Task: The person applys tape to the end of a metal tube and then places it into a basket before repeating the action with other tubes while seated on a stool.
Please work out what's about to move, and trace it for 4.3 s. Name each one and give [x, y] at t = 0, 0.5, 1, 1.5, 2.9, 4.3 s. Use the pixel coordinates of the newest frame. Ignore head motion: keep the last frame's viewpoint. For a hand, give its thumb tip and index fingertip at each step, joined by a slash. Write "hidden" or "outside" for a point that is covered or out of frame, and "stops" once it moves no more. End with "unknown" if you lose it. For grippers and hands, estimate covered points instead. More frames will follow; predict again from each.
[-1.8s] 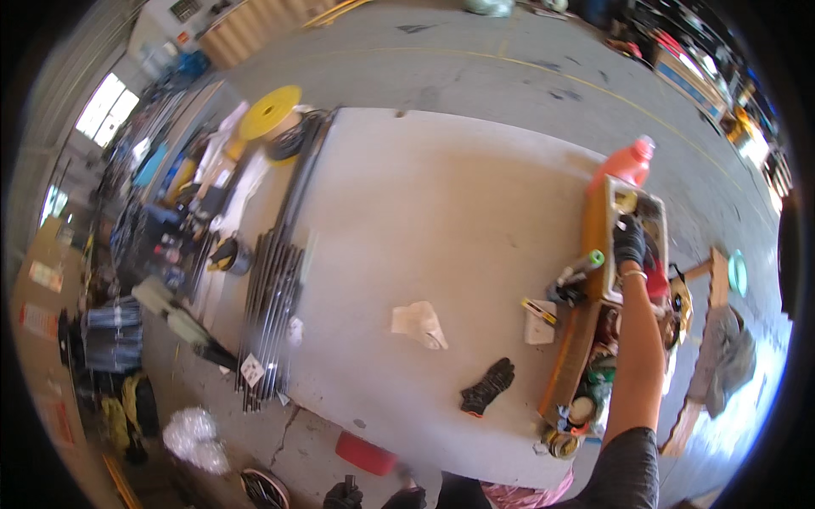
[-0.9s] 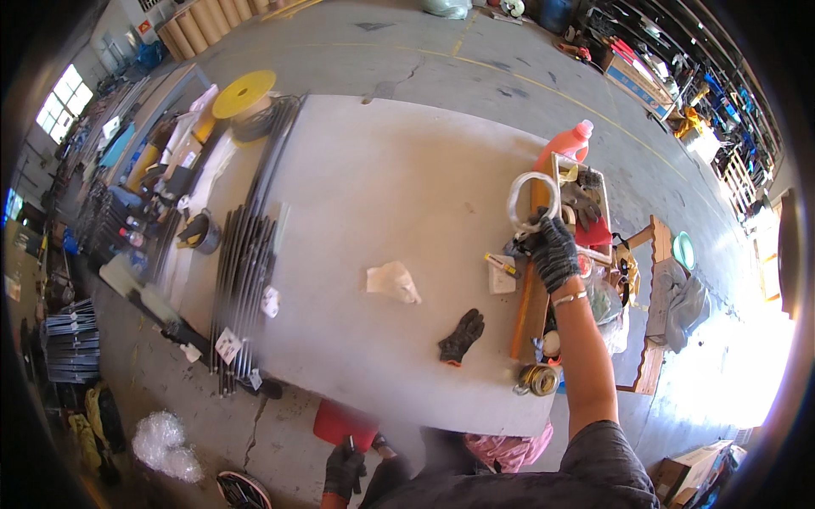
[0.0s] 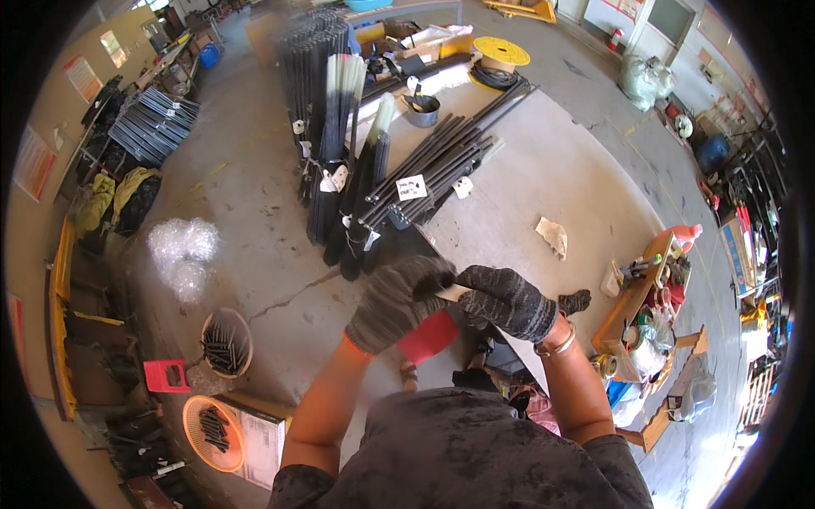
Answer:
white tape roll: [453, 293] [435, 285] [459, 279] hidden hidden hidden
black tube with white tape band: [427, 282] [383, 289] [407, 296] [442, 289] [463, 294] [464, 318]
left hand: [447, 296]/[450, 271] [422, 315]/[402, 278] [440, 314]/[432, 296] [445, 308]/[444, 270] [452, 324]/[457, 301] [463, 339]/[458, 312]
right hand: [470, 304]/[460, 294] [447, 320]/[443, 300] [461, 309]/[459, 276] [479, 315]/[474, 315] [469, 315]/[463, 315] [480, 335]/[475, 315]

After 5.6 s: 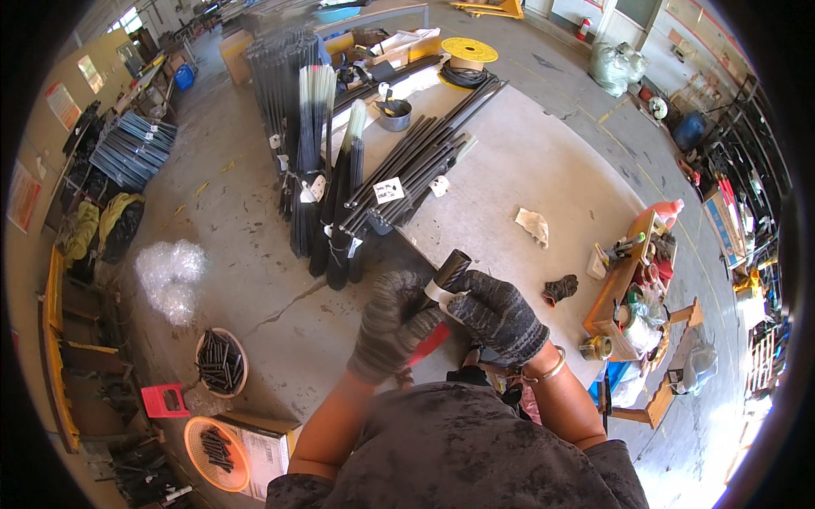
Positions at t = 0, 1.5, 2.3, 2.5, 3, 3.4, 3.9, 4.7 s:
black tube with white tape band: [441, 288] [437, 284] [455, 302] [454, 308] [462, 312] stops
left hand: [434, 316]/[417, 286] [431, 314]/[427, 286] [446, 334]/[446, 304] [455, 340]/[454, 308] [460, 335]/[462, 313] [466, 331]/[452, 305] [465, 332]/[456, 310] [454, 339]/[450, 298]
right hand: [457, 306]/[449, 292] [459, 308]/[451, 293] [465, 317]/[455, 307] [466, 318]/[457, 308] [473, 327]/[461, 309] [475, 319]/[466, 303] [476, 318]/[469, 310] [475, 326]/[466, 310]

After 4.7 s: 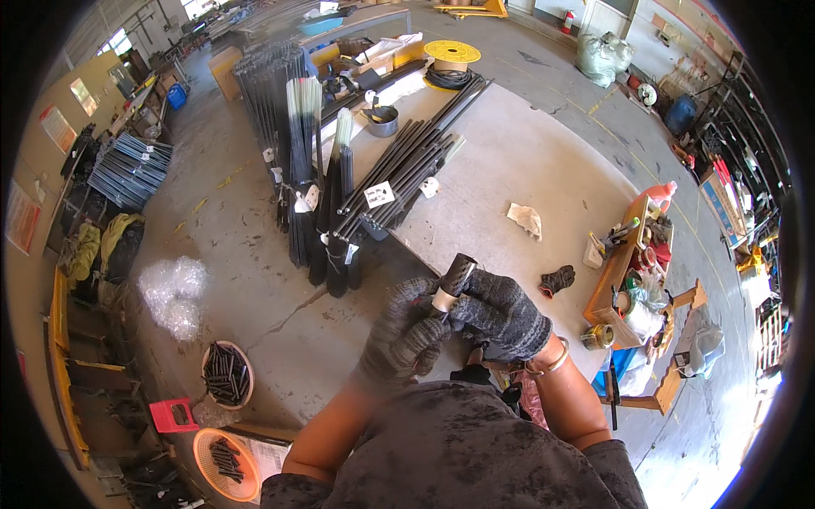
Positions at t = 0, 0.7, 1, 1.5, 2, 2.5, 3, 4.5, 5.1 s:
white tape roll: hidden hidden hidden hidden hidden [479, 316] [501, 311] hidden hidden
black tube with white tape band: [444, 296] [433, 291] [423, 292] [418, 269] [418, 298] [384, 264] [445, 231] [524, 218] [325, 330]
left hand: [436, 328]/[430, 289] [436, 318]/[423, 279] [442, 316]/[425, 278] [430, 292]/[418, 266] [421, 286]/[417, 276] [367, 248]/[398, 252] [474, 247]/[463, 226] [526, 213]/[521, 207] [338, 328]/[312, 310]
right hand: [454, 314]/[446, 298] [446, 307]/[439, 286] [433, 306]/[425, 286] [436, 303]/[426, 281] [454, 270]/[453, 260] [477, 300]/[477, 297] [505, 304]/[504, 297] [604, 273]/[604, 273] [357, 352]/[349, 342]

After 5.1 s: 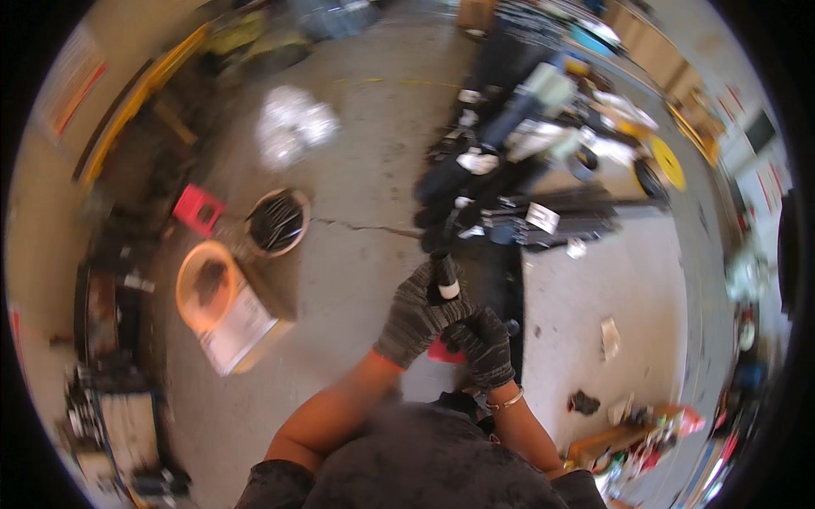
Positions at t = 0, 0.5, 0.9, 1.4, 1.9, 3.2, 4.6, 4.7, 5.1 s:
black tube with white tape band: [450, 295] [245, 272] [253, 178] [274, 112] [266, 93] [209, 95] [125, 217] [128, 225] [165, 220]
left hand: [469, 308]/[458, 271] [243, 272]/[248, 257] [251, 178]/[257, 170] [268, 108]/[271, 109] [255, 92]/[260, 94] [201, 103]/[205, 104] [124, 209]/[125, 216] [127, 218]/[130, 224] [163, 218]/[165, 219]
right hand: [452, 334]/[453, 320] [279, 295]/[277, 299] [281, 198]/[281, 202] [297, 128]/[298, 130] [285, 99]/[286, 101] [225, 86]/[223, 90] [129, 203]/[132, 208] [129, 210]/[132, 216] [136, 244]/[138, 247]

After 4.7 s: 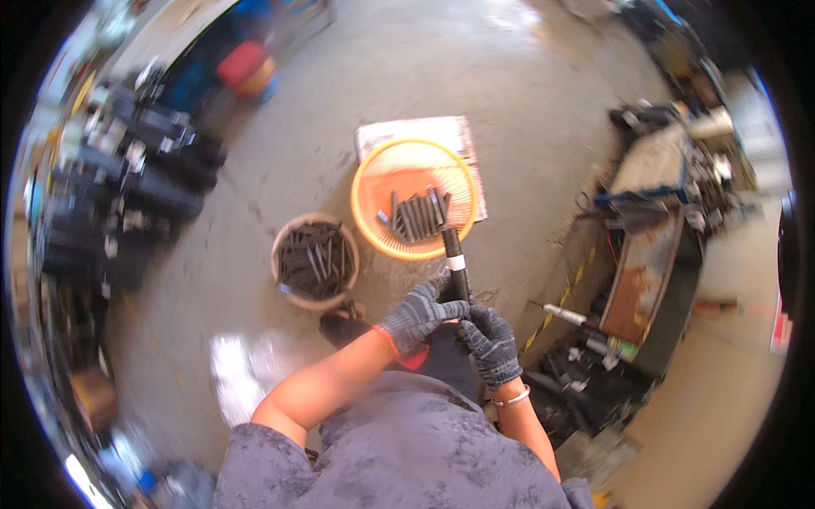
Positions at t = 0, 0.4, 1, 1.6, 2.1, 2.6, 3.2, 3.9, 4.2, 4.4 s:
black tube with white tape band: [457, 271] [415, 304] [319, 295] [312, 269] stops
left hand: [466, 306]/[471, 296] [427, 320]/[427, 321] [333, 306]/[330, 307] [322, 288]/[308, 284] [373, 290]/[368, 283] [364, 272]/[359, 263] [358, 263]/[351, 255] [384, 272]/[373, 257] [386, 271]/[380, 258] [391, 249]/[388, 238]
right hand: [462, 328]/[461, 315] [514, 317]/[513, 313] [435, 336]/[434, 335] [428, 317]/[427, 316] [426, 289]/[424, 288] [429, 292]/[426, 284] [440, 285]/[437, 276] [435, 291]/[431, 279] [435, 290]/[433, 278] [440, 284]/[440, 273]

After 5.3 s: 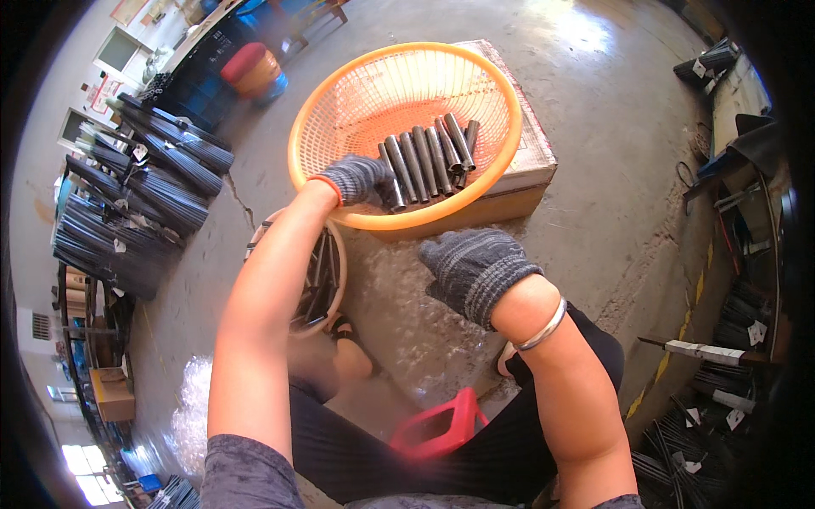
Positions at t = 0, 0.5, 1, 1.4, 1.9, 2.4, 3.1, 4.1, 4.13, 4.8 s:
short black tube: hidden hidden [317, 146] [354, 319] [346, 326] [348, 354] [391, 293] [323, 308] [324, 312] [303, 346]
short black tube: hidden hidden [300, 155] [333, 328] [332, 333] [332, 337] [317, 198] stops
left hand: [373, 198]/[384, 191] [373, 198]/[378, 193] [331, 160]/[333, 147] [367, 308]/[374, 291] [373, 322]/[375, 306] [380, 335]/[381, 317] [377, 246]/[356, 202] [347, 305]/[354, 292] [347, 307]/[354, 293] [313, 295]/[346, 278]
right hand: [440, 266]/[439, 263] [442, 267]/[442, 257] [435, 272]/[430, 239] [380, 338]/[349, 225] [378, 334]/[352, 271] [376, 320]/[372, 301] [429, 272]/[431, 251] [588, 125]/[590, 109] [569, 127]/[574, 106] [411, 290]/[419, 296]

